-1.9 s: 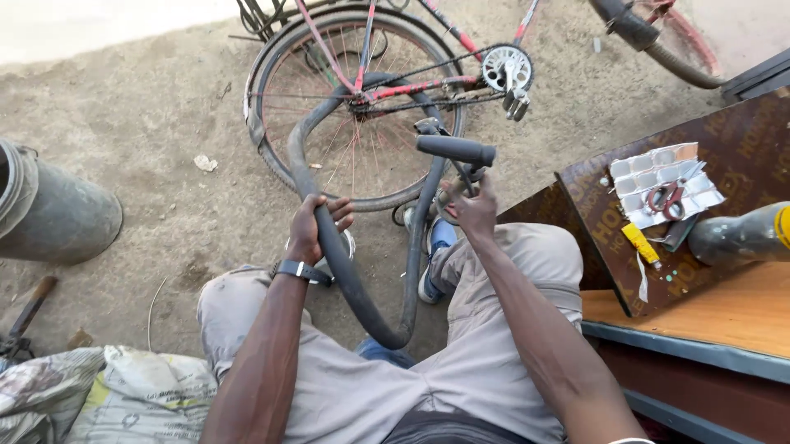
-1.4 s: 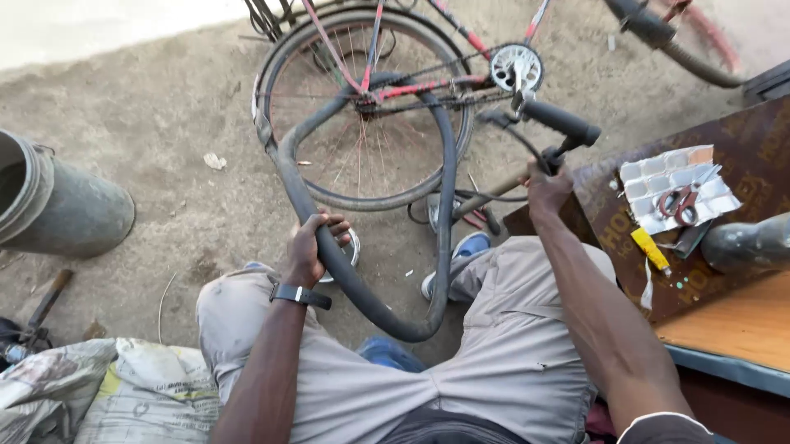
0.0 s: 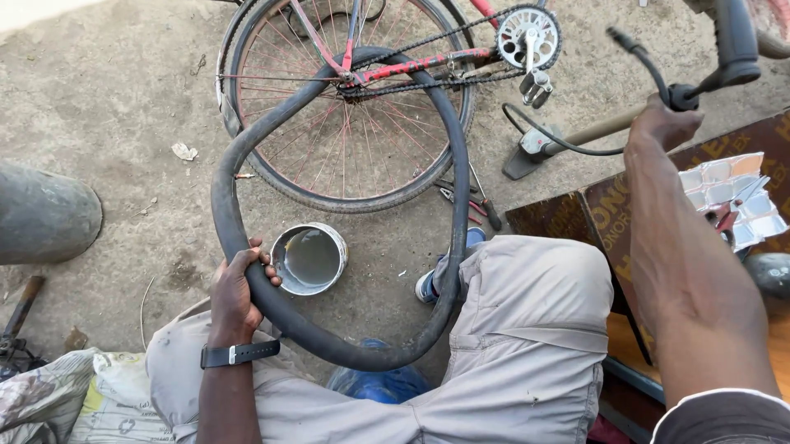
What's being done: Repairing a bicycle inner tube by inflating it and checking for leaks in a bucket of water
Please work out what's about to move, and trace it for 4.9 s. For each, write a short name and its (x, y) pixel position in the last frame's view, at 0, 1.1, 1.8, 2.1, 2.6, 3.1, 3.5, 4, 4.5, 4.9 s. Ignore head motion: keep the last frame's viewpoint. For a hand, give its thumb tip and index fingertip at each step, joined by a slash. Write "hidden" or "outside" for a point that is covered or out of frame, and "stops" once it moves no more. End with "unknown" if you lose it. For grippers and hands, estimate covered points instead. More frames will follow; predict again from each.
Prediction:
black bicycle inner tube: (296, 328) (293, 328) (291, 338) (295, 338) (278, 342) (285, 332) (289, 339) (313, 338) (295, 322) (278, 283)
floor pump with hose: (605, 128) (604, 141) (615, 137) (604, 143) (602, 145) (604, 139) (614, 135) (602, 146) stops
left hand: (257, 250)/(260, 242) (258, 250)/(257, 244) (254, 256)/(254, 252) (252, 258)/(253, 254) (243, 258)/(247, 252) (252, 251)/(248, 249) (239, 255)/(243, 259) (244, 251)/(245, 256) (229, 252)/(230, 253) (215, 216)/(192, 215)
right hand: (653, 95)/(679, 99) (634, 123)/(707, 105) (525, 173)/(520, 174) (464, 209)/(460, 200) (451, 207)/(441, 193) (475, 176)/(470, 179) (531, 197)/(530, 192) (409, 263)/(403, 255) (339, 361)/(334, 326) (328, 323)/(343, 310)

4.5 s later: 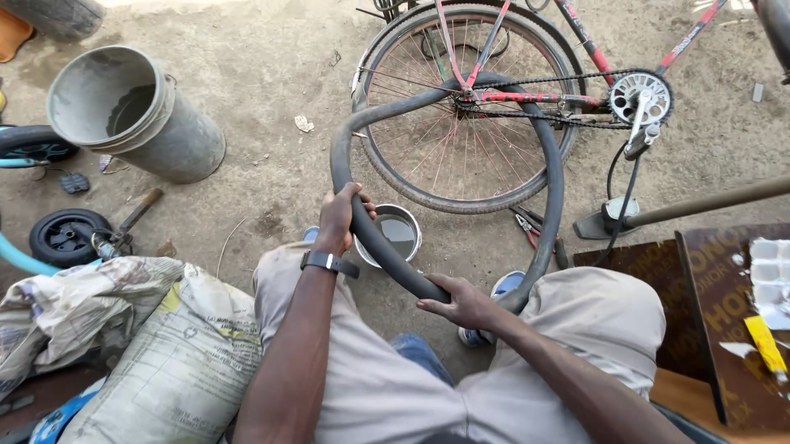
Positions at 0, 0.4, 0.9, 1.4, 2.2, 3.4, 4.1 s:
black bicycle inner tube: (393, 261) (387, 225) (414, 214) (391, 159) (375, 197) (334, 194) (366, 212)
left hand: (361, 185)/(358, 189) (354, 157)/(332, 154) (392, 193)/(382, 208) (335, 96)/(337, 107) (424, 95)/(426, 72) (456, 73)/(443, 70) (465, 50)/(460, 36)
right hand: (421, 306)/(420, 279) (422, 270)/(432, 267) (447, 241)/(456, 232) (446, 205)/(463, 187) (416, 211)/(425, 193) (412, 278)/(438, 263) (420, 281)/(440, 267)

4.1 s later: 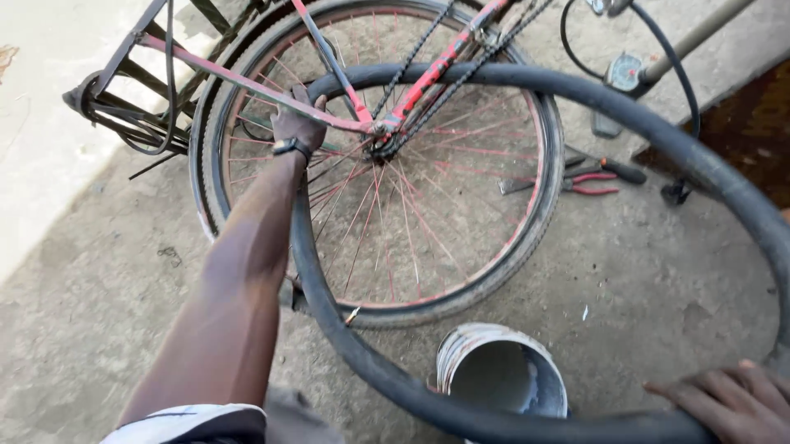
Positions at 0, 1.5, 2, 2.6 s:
black bicycle inner tube: (475, 422) (565, 437) (574, 433) (578, 426)
left hand: (323, 96)/(299, 89) (487, 414)/(501, 422) (471, 395)/(476, 385) (477, 390)/(484, 387)
right hand: (672, 437)/(650, 377) outside outside outside

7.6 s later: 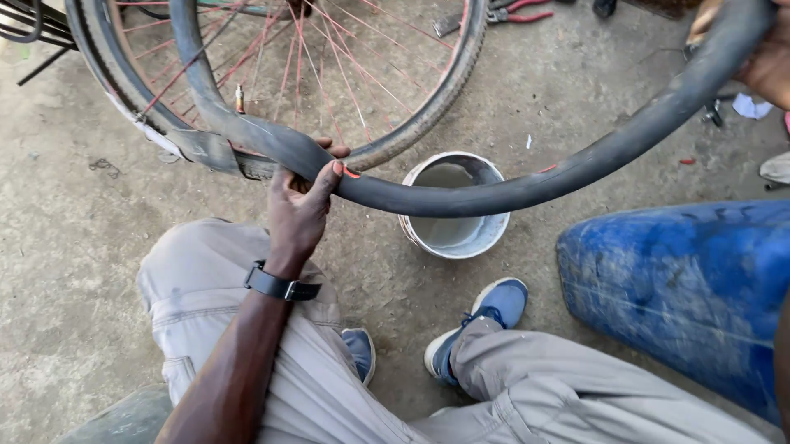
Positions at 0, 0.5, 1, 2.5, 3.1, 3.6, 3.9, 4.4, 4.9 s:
black bicycle inner tube: (463, 201) (445, 218) (409, 170) (414, 170) (411, 166) (414, 174) (433, 227) (388, 202) (385, 230)
left hand: (341, 164)/(330, 146) (400, 191)/(381, 169) (437, 218)/(425, 188) (437, 218)/(425, 198) (436, 218)/(424, 193) (441, 215)/(424, 180) (370, 156)/(359, 162) (278, 81)/(272, 98) (254, 128)/(259, 126)
right hand: (726, 2)/(701, 33) (514, 123)/(525, 62) (486, 167)/(484, 126) (487, 173)/(485, 139) (490, 166)/(486, 135) (507, 132)/(515, 93) (574, 60)/(590, 16) outside (588, 69)/(603, 32)

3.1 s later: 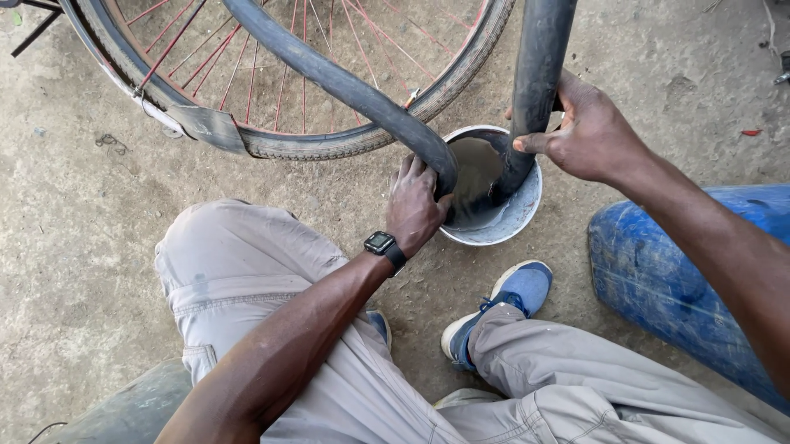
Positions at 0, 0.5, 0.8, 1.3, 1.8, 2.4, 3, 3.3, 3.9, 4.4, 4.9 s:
black bicycle inner tube: (426, 143) (429, 153) (449, 214) (400, 182) (397, 212) (365, 239) (348, 241) (373, 256) (323, 239) (290, 216) (341, 211)
left hand: (453, 200)/(440, 172) (459, 198)/(441, 158) (379, 134)/(368, 139) (279, 45)/(274, 65) (254, 100)/(260, 98) outside outside outside outside outside outside
right hand: (517, 145)/(514, 108) (540, 106)/(552, 57) (632, 13)/outside outside (643, 22)/outside (643, 48)/outside (570, 53)/outside outside (538, 107)/(501, 58) (558, 8)/outside outside

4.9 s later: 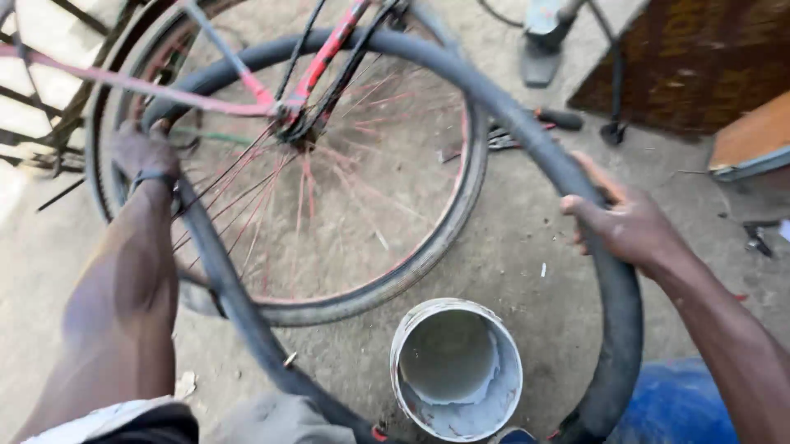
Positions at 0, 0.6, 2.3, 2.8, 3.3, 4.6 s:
black bicycle inner tube: (302, 388) (253, 364) (453, 381) outside (490, 440) (390, 319)
left hand: (159, 123)/(135, 125) (183, 137)/(170, 98) (279, 349)/(286, 357) (383, 427)/(385, 384) (381, 360)/(368, 347) (424, 359)/(409, 336)
right hand: (561, 207)/(574, 155) (510, 206)/(508, 152) unknown

